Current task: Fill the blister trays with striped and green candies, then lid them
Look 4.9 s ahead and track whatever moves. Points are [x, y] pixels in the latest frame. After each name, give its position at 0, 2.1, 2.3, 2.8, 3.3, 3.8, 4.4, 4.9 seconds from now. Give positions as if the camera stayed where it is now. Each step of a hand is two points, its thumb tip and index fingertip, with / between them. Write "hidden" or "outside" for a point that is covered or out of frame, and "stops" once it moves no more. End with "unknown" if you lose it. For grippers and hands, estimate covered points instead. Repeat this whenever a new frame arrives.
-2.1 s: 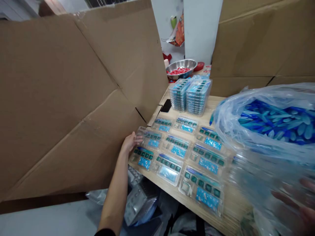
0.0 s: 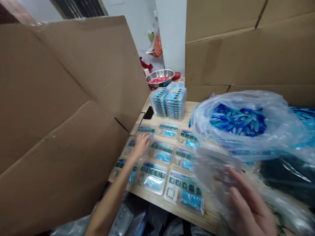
stack of clear plastic lids: hidden hidden hidden hidden [213, 188] [216, 206] [246, 169] [190, 147]
clear plastic lid: hidden hidden hidden hidden hidden hidden [173, 163] [132, 135]
left hand: [154, 139]/[154, 138] [111, 168]/[106, 170] [117, 170]/[111, 171] [117, 170]/[111, 170] [187, 201]/[191, 192] [216, 229]/[215, 223] [145, 168]/[148, 181] [132, 145]/[134, 152]

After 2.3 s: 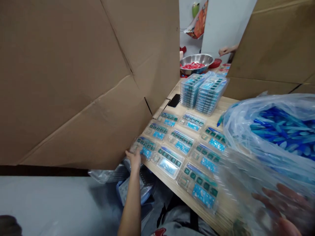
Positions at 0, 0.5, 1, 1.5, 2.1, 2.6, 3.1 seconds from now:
stack of clear plastic lids: hidden hidden [245, 202] [255, 224] outside [218, 149] outside
clear plastic lid: hidden hidden hidden hidden [203, 159] [159, 120] [159, 128]
left hand: [138, 146]/[133, 145] [138, 146]/[133, 144] [212, 202]/[214, 195] outside [174, 154]/[173, 166] [158, 129]/[157, 136] [165, 128]/[163, 125]

